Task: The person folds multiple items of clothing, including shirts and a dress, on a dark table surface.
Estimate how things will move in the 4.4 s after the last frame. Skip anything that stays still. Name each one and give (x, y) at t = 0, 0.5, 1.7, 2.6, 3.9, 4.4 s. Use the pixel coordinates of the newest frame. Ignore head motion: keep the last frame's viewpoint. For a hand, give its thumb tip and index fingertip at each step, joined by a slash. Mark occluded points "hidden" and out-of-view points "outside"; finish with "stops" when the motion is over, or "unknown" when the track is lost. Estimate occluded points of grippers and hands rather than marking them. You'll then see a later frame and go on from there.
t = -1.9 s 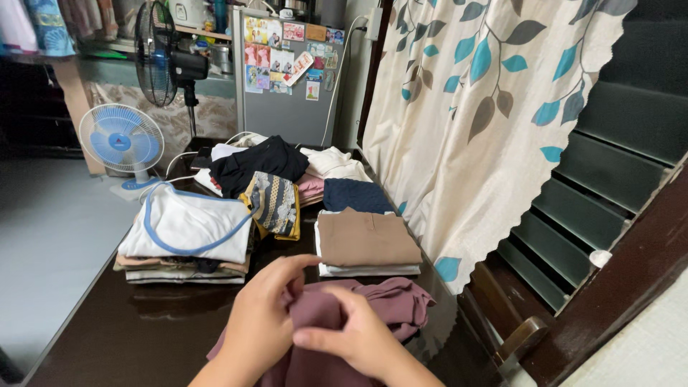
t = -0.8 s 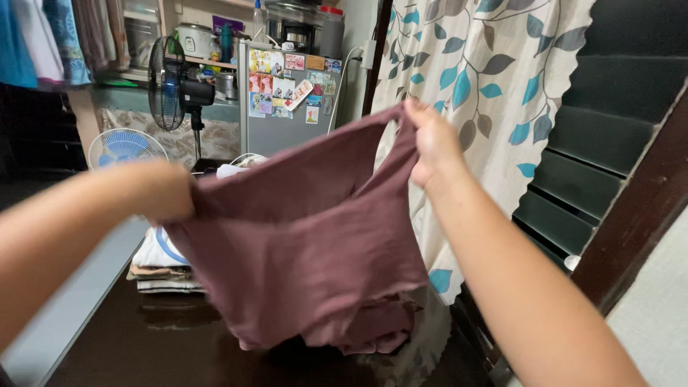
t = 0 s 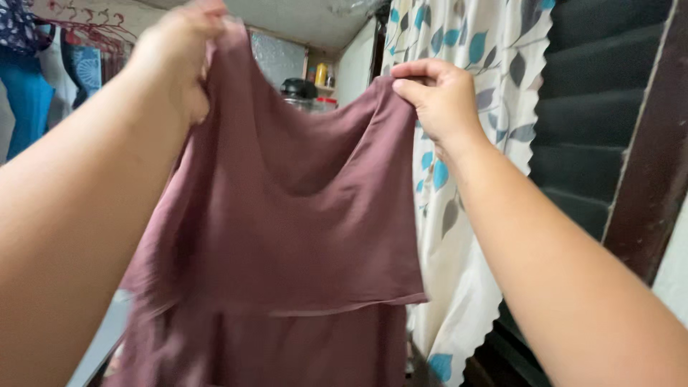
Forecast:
mauve sleeveless dress: (285, 263) (301, 266) (281, 290) (301, 287) outside outside
left hand: (219, 34)/(218, 24) (213, 105)/(197, 85) (322, 101)/(309, 112) (118, 101)/(138, 118) (139, 367)/(138, 361) outside/(157, 368)
right hand: (403, 82)/(399, 71) (406, 106)/(404, 104) (309, 256)/(308, 226) (450, 236)/(439, 234) (403, 356)/(393, 361) outside/(393, 338)

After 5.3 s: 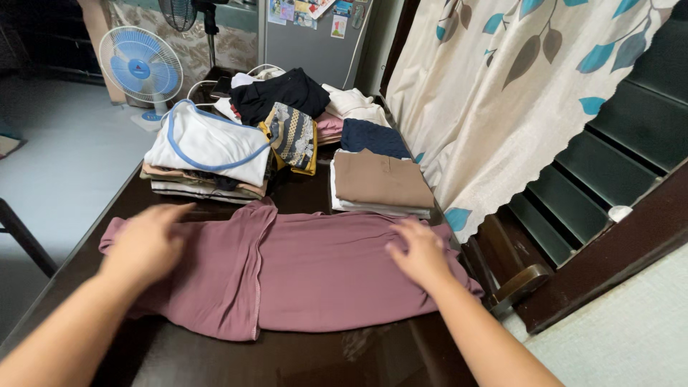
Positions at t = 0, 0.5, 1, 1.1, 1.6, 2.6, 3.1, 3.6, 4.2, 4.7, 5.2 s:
mauve sleeveless dress: (292, 271) (293, 271) (296, 272) (297, 273) (299, 279) (299, 283) (292, 284) (291, 281) (305, 248) (335, 68) (306, 257)
left hand: (185, 232)/(188, 208) (190, 227)/(182, 215) (212, 240)/(211, 218) (219, 242)/(214, 216) (206, 267)/(211, 259) (254, 254)/(249, 248) (236, 244)/(225, 241) (260, 230)/(256, 231) (225, 218)/(225, 177) outside (237, 281)/(237, 258)
right hand: (389, 244)/(393, 226) (401, 224)/(402, 221) (430, 242)/(428, 236) (436, 265)/(427, 255) (427, 270)/(430, 260) (290, 232)/(290, 225) (294, 269)/(295, 248) (301, 273)/(295, 243) (405, 186)/(391, 176) (511, 69)/(505, 37) (368, 291)/(363, 283)

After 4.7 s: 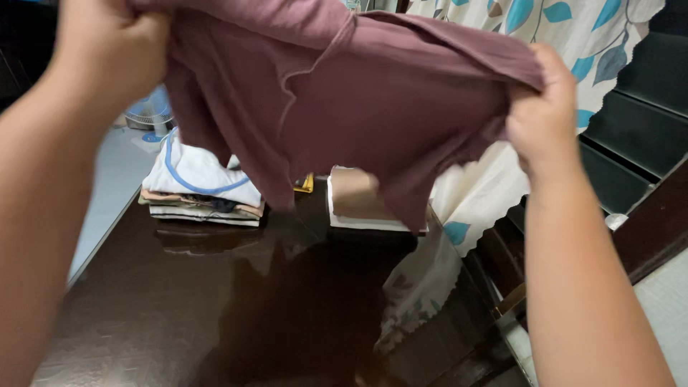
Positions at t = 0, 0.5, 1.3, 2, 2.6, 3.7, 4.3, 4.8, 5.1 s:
mauve sleeveless dress: (333, 97) (310, 278) (309, 298) (309, 308) (306, 304) (289, 303) (287, 296) (292, 304) (299, 302)
left hand: (175, 39)/(187, 27) (242, 305)/(241, 281) (289, 318)/(299, 264) (246, 262)/(241, 243) (230, 264)/(229, 243) (170, 223)/(156, 226) (138, 209)/(116, 218) (163, 245)/(154, 231) (261, 265)/(260, 246)
right hand: (501, 91)/(493, 63) (373, 311)/(367, 302) (343, 292)/(335, 268) (381, 257)/(383, 236) (410, 238)/(413, 231) (374, 244)/(368, 235) (444, 247)/(448, 234) (415, 240)/(421, 231) (408, 268)/(415, 250)

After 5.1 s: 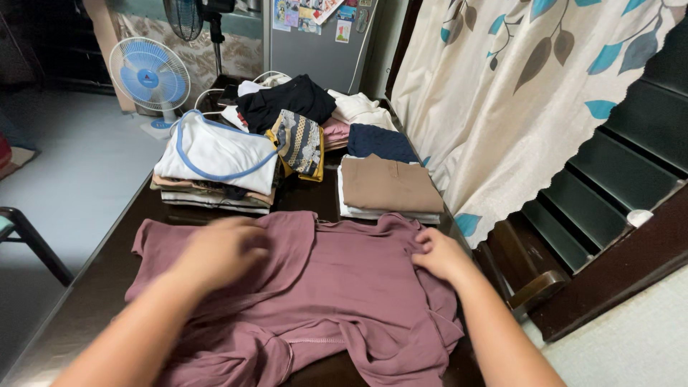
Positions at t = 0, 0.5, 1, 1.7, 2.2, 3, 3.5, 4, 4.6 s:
left hand: (261, 255)/(261, 236) (356, 277)/(352, 241) (399, 299)/(393, 258) (389, 276)/(386, 248) (380, 275)/(368, 277) (400, 287)/(374, 276) (447, 285)/(445, 246) (306, 238)/(313, 223) (264, 234)/(248, 212)
right hand: (412, 259)/(420, 240) (430, 237)/(436, 226) (440, 286)/(432, 261) (408, 252)/(407, 228) (399, 263)/(397, 250) (459, 321)/(447, 310) (496, 314)/(475, 297) (395, 270)/(395, 241) (314, 245)/(310, 231)

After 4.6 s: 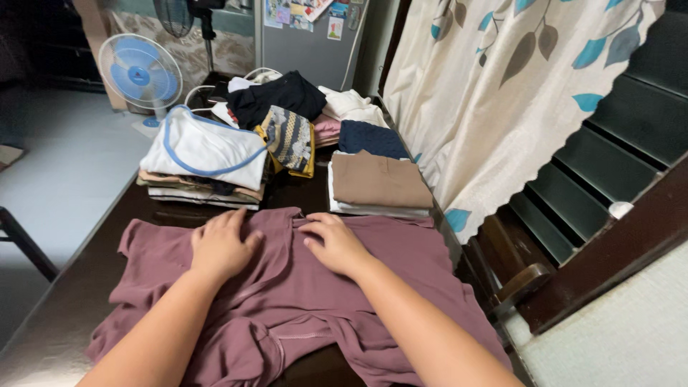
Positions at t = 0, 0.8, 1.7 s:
left hand: (257, 230)/(241, 209) (256, 223)/(264, 215) (216, 239)/(203, 232)
right hand: (307, 241)/(303, 227) (300, 227)/(297, 221) (303, 216)/(306, 201)

